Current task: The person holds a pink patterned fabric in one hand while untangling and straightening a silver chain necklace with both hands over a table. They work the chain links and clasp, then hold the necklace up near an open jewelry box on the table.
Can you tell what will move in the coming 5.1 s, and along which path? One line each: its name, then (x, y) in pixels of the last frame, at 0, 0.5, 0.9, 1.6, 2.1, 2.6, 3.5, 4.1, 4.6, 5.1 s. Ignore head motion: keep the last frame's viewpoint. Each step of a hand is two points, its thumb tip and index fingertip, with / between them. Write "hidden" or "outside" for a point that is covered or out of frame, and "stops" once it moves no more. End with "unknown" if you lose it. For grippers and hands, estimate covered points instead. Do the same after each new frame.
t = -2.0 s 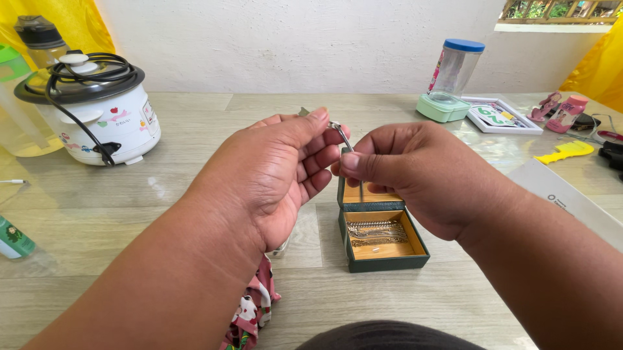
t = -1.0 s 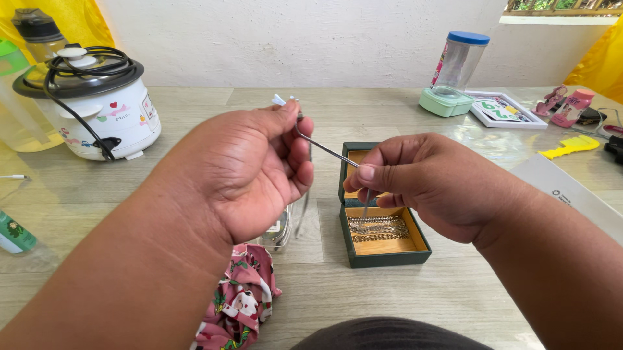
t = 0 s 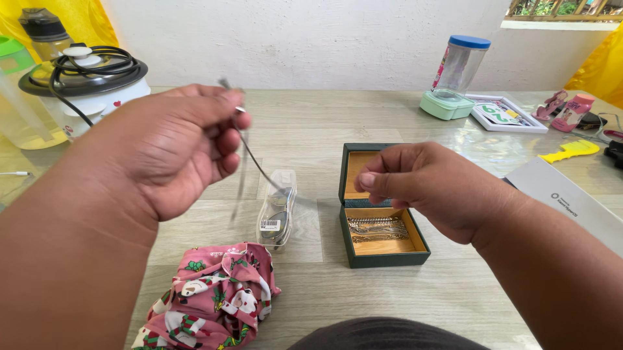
silver chain necklace with cross pendant: (248, 151) (334, 152) (340, 179) (358, 167) (342, 162) (354, 165) (392, 166) (384, 184) (374, 195) (376, 197)
left hand: (233, 96)/(232, 102) (339, 128)/(334, 135) (352, 126)/(343, 145) (337, 155)/(342, 132) (369, 168)/(374, 174) (361, 169)/(357, 193) (381, 176)/(382, 195) (368, 204)/(367, 219) (326, 238)/(329, 257) (271, 251)/(261, 248)
right hand: (361, 182)/(359, 191) (356, 149)/(338, 144) (353, 150)/(342, 149) (381, 130)/(377, 132) (381, 120)/(376, 124) (396, 105)/(389, 112) (468, 114)/(448, 110) (446, 126)/(441, 131) (445, 129)/(435, 130) (422, 150)/(429, 153)

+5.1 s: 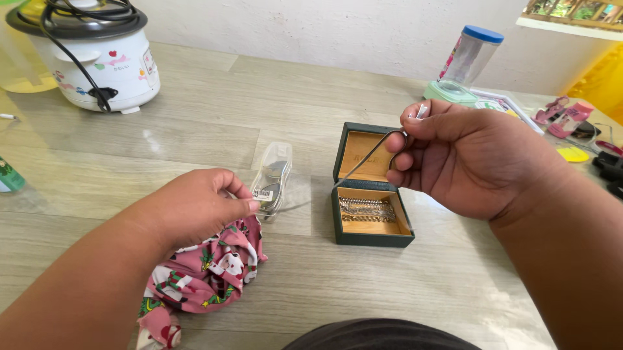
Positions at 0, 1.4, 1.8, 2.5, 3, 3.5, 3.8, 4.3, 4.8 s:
silver chain necklace with cross pendant: (365, 163) (401, 154) (401, 179) (430, 194) (456, 189) (445, 137) (448, 111) (454, 106) (423, 168)
pink Christmas-patterned fabric: (206, 270) (229, 262) (289, 196) (405, 205) (387, 214) (367, 213) (325, 225) (279, 225) (394, 162)
left hand: (259, 208)/(249, 205) (242, 188)/(238, 211) (244, 63)/(289, 85) (428, 138)/(433, 160) (417, 168)/(403, 181) (391, 167)/(407, 176) (355, 162)/(376, 169) (273, 137)/(279, 141) (344, 109)/(367, 92)
right hand: (415, 121)/(421, 123) (439, 116)/(438, 122) (432, 124)/(427, 126) (427, 153)/(424, 141) (443, 159)/(436, 142) (467, 117)/(465, 100) (497, 92)/(499, 74) (533, 48)/(536, 30) (411, 149)/(402, 137)

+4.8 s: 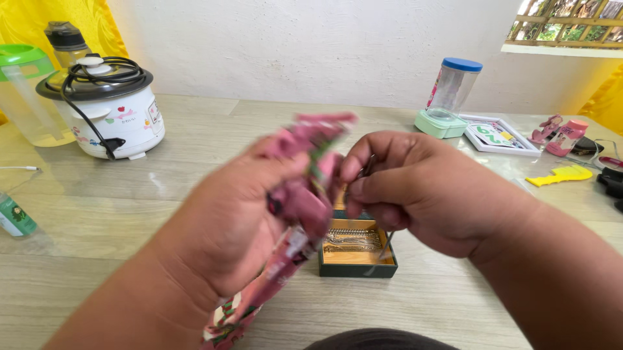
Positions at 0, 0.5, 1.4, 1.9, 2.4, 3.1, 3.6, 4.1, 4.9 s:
silver chain necklace with cross pendant: (375, 209) (369, 230) (371, 160) (367, 173) (366, 195) (362, 182) (340, 188) (338, 174) (337, 180)
pink Christmas-patterned fabric: hidden (296, 247) (227, 261) (224, 296) (235, 310) stops
left hand: (294, 160)/(317, 144) (342, 194)/(344, 192) (276, 196)/(284, 177) (249, 235)/(254, 225) (258, 255)/(258, 236) (361, 203)/(367, 206) (347, 218)/(342, 223) (308, 202)/(316, 215) (261, 183)/(268, 210)
right hand: (362, 192)/(354, 181) (338, 189)/(335, 185) (398, 146)/(395, 136) (407, 148)/(405, 138) (395, 154)/(391, 149) (362, 128)/(353, 131) (384, 128)/(376, 128) (413, 117)/(406, 116) (449, 140)/(446, 137)

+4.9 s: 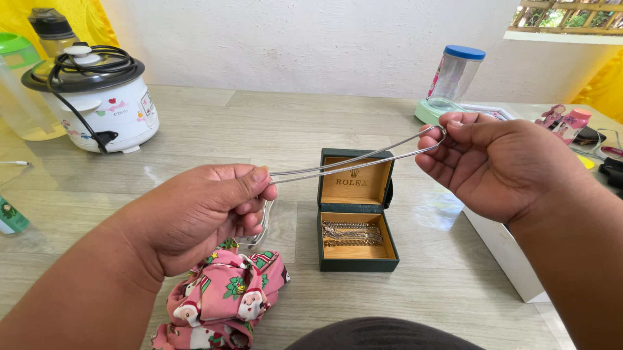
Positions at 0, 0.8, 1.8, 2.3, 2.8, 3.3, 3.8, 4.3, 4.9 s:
silver chain necklace with cross pendant: (341, 167) (338, 226) (352, 212) (347, 212) (356, 232) (365, 237) (341, 203) (353, 216) (353, 219)
left hand: (262, 170)/(270, 199) (344, 191)/(325, 216) (322, 161)/(326, 156) (322, 146)/(321, 162) (336, 156)/(339, 176) (328, 169)/(333, 175) (317, 155)/(321, 164) (317, 146)/(322, 153) (333, 154)/(327, 153)
right hand: (457, 125)/(453, 122) (358, 191)/(340, 182) (347, 163)/(343, 170) (353, 157)/(350, 160) (343, 167)/(344, 172) (333, 177)/(344, 184) (357, 154)/(354, 158) (362, 147)/(360, 151) (355, 158)/(347, 158)

